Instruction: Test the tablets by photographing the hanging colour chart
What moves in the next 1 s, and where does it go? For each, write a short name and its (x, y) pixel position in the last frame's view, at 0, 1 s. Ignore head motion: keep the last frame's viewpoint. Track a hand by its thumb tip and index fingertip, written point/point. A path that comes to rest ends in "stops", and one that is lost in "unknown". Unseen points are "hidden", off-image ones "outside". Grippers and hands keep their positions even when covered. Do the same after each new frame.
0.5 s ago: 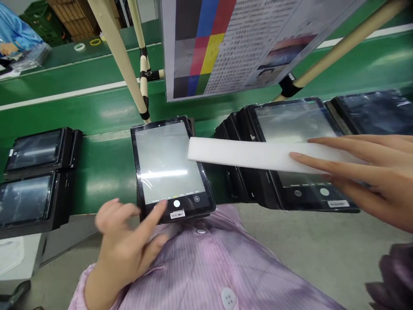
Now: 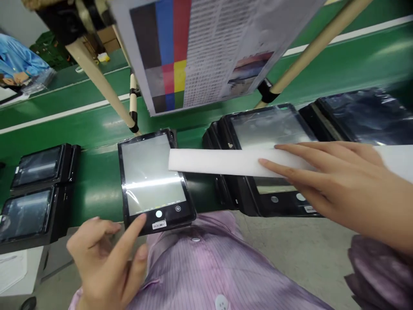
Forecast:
long white foam strip: (294, 163) outside
left hand: (146, 238)/(153, 215) (279, 221)/(337, 200)
right hand: (294, 176)/(264, 164) outside

